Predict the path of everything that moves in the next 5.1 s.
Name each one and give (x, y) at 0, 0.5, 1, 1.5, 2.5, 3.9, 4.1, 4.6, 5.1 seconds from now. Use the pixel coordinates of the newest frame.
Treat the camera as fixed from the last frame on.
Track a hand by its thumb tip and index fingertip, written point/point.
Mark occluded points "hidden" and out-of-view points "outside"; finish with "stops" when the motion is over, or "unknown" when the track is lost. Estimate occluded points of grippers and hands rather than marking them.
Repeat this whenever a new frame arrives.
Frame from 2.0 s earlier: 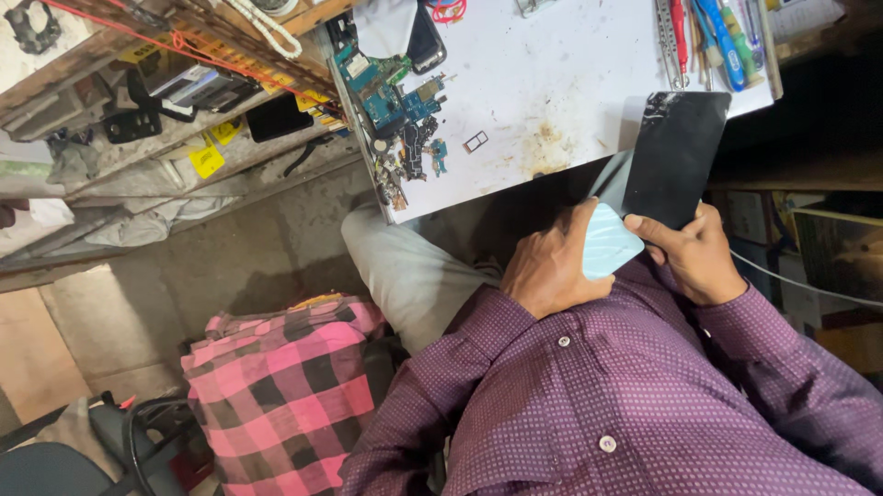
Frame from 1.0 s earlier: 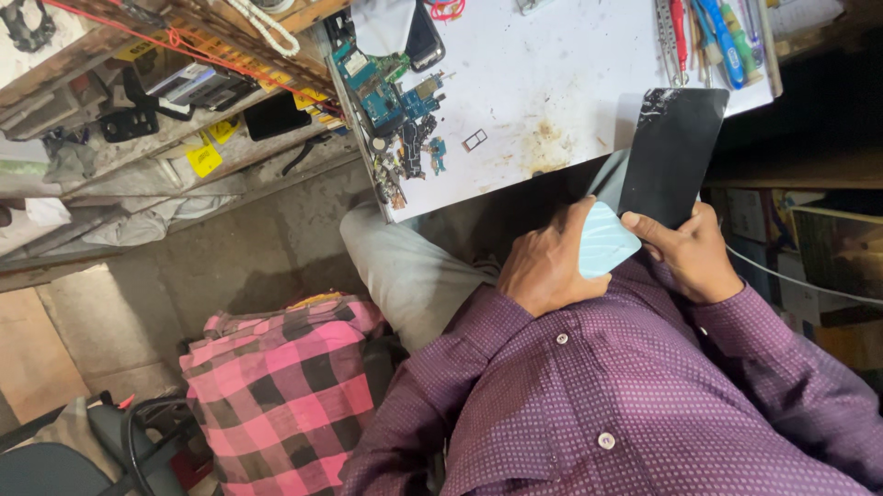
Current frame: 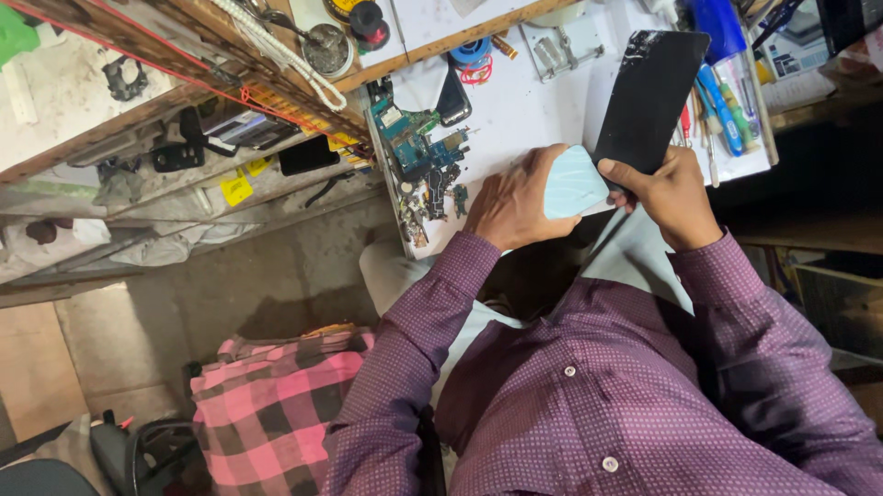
light blue smartphone: (559, 187) (563, 195) (563, 196) (569, 194) stops
thin black screen sheet: (648, 105) (655, 118) (656, 115) (671, 109) (683, 106) (672, 111) (679, 112) (671, 112) (665, 114)
left hand: (571, 217)/(563, 146) (576, 222)/(569, 154) (577, 224)/(574, 154) (583, 224)/(574, 152) (587, 220)/(575, 150) (586, 221)/(579, 155) stops
right hand: (603, 169)/(608, 173) (607, 176)/(621, 179) (613, 170)/(614, 171) (618, 163)/(621, 173) (620, 160)/(625, 185) (614, 174)/(625, 195) stops

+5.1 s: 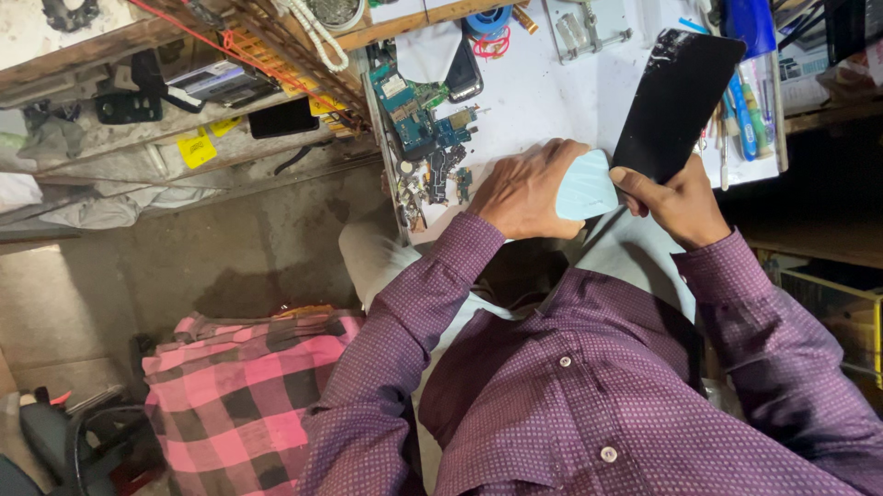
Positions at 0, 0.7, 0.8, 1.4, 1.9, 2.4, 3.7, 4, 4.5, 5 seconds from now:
light blue smartphone: (570, 190) (567, 185) (567, 183) (564, 185) (565, 186) (564, 191) (561, 178) stops
thin black screen sheet: (675, 109) (669, 111) (683, 126) (678, 133) (679, 136) (676, 137) (676, 126) (670, 110) stops
left hand: (577, 220)/(581, 149) (580, 215)/(577, 142) (580, 214)/(577, 141) (573, 215)/(573, 144) (573, 215)/(575, 146) (570, 214)/(575, 150) (568, 210)/(578, 134) (577, 205)/(574, 123) (585, 200)/(576, 127) (578, 205)/(577, 136)
right hand: (614, 171)/(627, 187) (628, 163)/(629, 179) (628, 174)/(634, 176) (611, 173)/(614, 188) (611, 173)/(615, 188) (609, 172)/(611, 191) (610, 166)/(609, 172) (604, 159)/(604, 163) (603, 162)/(603, 165) (602, 161)/(604, 170)

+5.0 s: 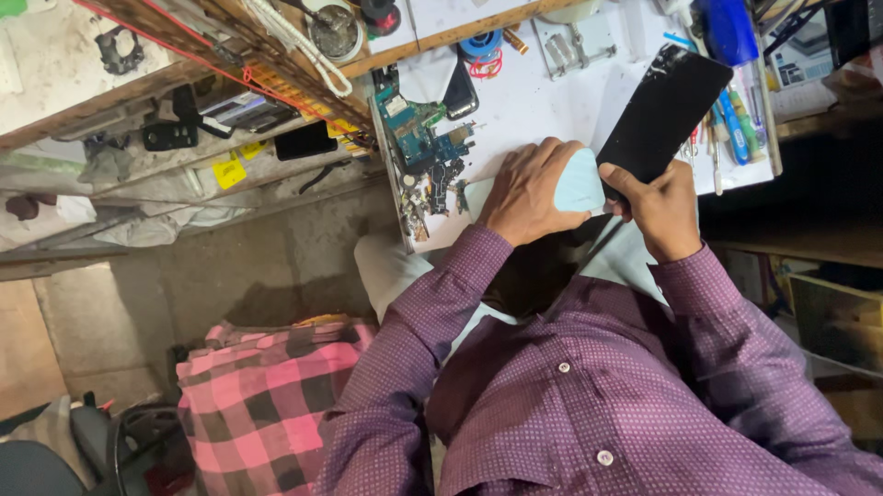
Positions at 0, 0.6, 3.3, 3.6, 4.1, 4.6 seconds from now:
light blue smartphone: (564, 186) (564, 188) (574, 184) (577, 182) (584, 187) (583, 188)
thin black screen sheet: (662, 120) (656, 113) (600, 100) stops
clear spray bottle: hidden hidden outside (661, 219) (649, 222) (658, 216)
left hand: (582, 214)/(578, 147) (581, 215)/(578, 149) (596, 201)/(563, 131) (596, 200)/(565, 123) (615, 203)/(571, 127) (603, 206)/(572, 130)
right hand: (604, 171)/(606, 179) (604, 168)/(607, 173) (750, 10)/outside (623, 209)/(674, 114) (612, 211)/(646, 124) (622, 204)/(653, 123)

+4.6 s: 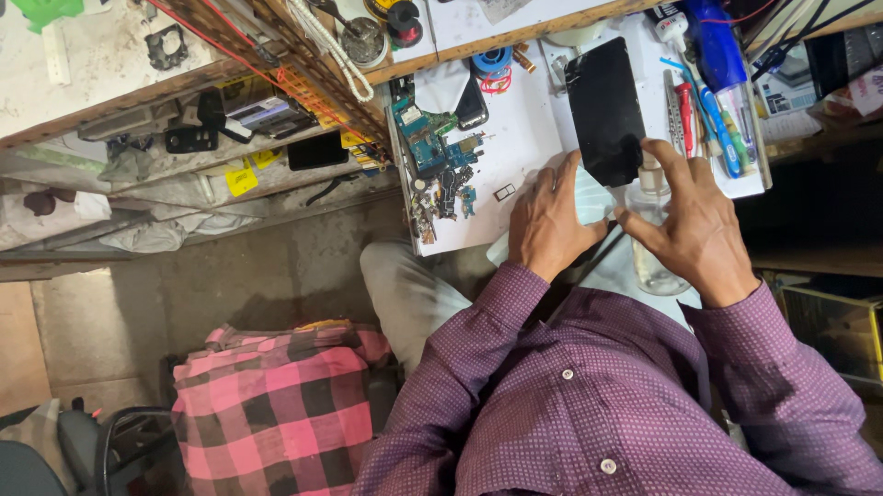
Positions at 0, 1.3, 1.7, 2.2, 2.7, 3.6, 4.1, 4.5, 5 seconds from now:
light blue smartphone: (584, 203) (566, 204) (565, 201) (565, 210) (560, 213) (549, 213) stops
thin black screen sheet: (606, 113) (606, 113) (605, 126) (633, 140) (623, 137) (619, 137) (639, 146) (634, 142) (627, 137)
left hand: (603, 220)/(574, 147) (594, 226)/(559, 157) (589, 229)/(558, 166) (584, 238)/(576, 167) (575, 241)/(574, 170) (567, 243)/(564, 173) (568, 242)/(561, 173) (565, 245)/(561, 177) (565, 245)/(562, 182)
right hand: (621, 217)/(650, 141) outside (615, 160)/(614, 173) (615, 184)/(611, 184) (605, 182)/(602, 176) (593, 187)/(593, 186) (590, 198)/(590, 200) (585, 194)/(584, 198) (582, 190)/(582, 198)

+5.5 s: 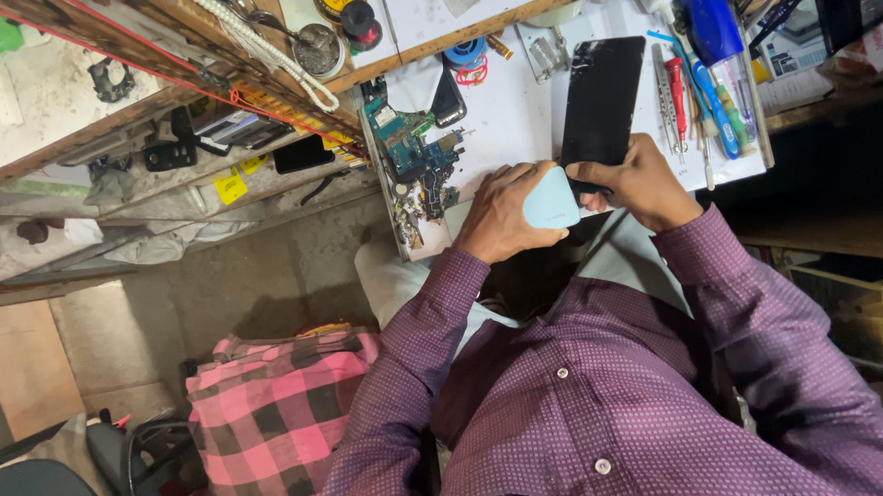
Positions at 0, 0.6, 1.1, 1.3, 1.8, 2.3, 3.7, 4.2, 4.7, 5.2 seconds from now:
light blue smartphone: (539, 204) (538, 203) (548, 195) (552, 192) (533, 184) (520, 181) (510, 172) (512, 175) (515, 177) (507, 170)
thin black screen sheet: (602, 113) (584, 105) (628, 108) (646, 113) (661, 119) (663, 142) (616, 155) (598, 154) (598, 158) (600, 144)
left hand: (561, 233)/(552, 166) (560, 234)/(552, 163) (557, 222)/(569, 147) (565, 225)/(579, 133) (525, 219)/(547, 209) (509, 178)/(520, 155) (499, 146)/(528, 128) (512, 153)/(539, 134) (518, 158)/(540, 141) (516, 154)/(520, 142)
right hand: (576, 172)/(576, 172) (573, 171)/(573, 173) (589, 171)/(583, 153) (598, 172)/(596, 153) (613, 168)/(611, 156) (599, 187)/(598, 179) (580, 212)/(579, 203) (577, 221)/(571, 206) (578, 224)/(569, 204) (578, 209)/(581, 207)

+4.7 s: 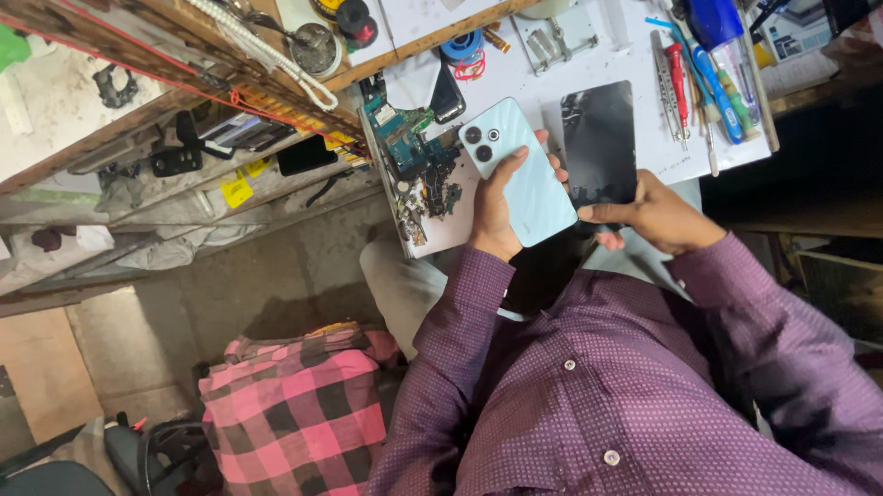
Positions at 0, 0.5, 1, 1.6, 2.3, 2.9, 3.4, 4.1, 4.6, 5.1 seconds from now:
thin black screen sheet: (600, 149) (602, 135) (611, 143) (598, 146) (599, 150) (606, 149) (582, 157) (603, 147) (613, 146) (621, 144)
left hand: (520, 152)/(542, 133) (517, 147)/(521, 135) (518, 146)/(456, 129) (516, 146)/(463, 123) (522, 149)/(474, 116) (523, 152)/(471, 119) (538, 161)/(488, 114) (525, 156)/(480, 117) (525, 153)/(472, 118) (525, 151)/(466, 116)
right hand: (582, 216)/(572, 196) (582, 200)/(584, 198) (580, 205)/(584, 205) (572, 206)/(576, 211) (567, 210)/(571, 211) (565, 205)/(569, 213) (568, 218)/(573, 221) (564, 204)/(568, 211) (568, 199)/(567, 207) (578, 200)/(581, 203)

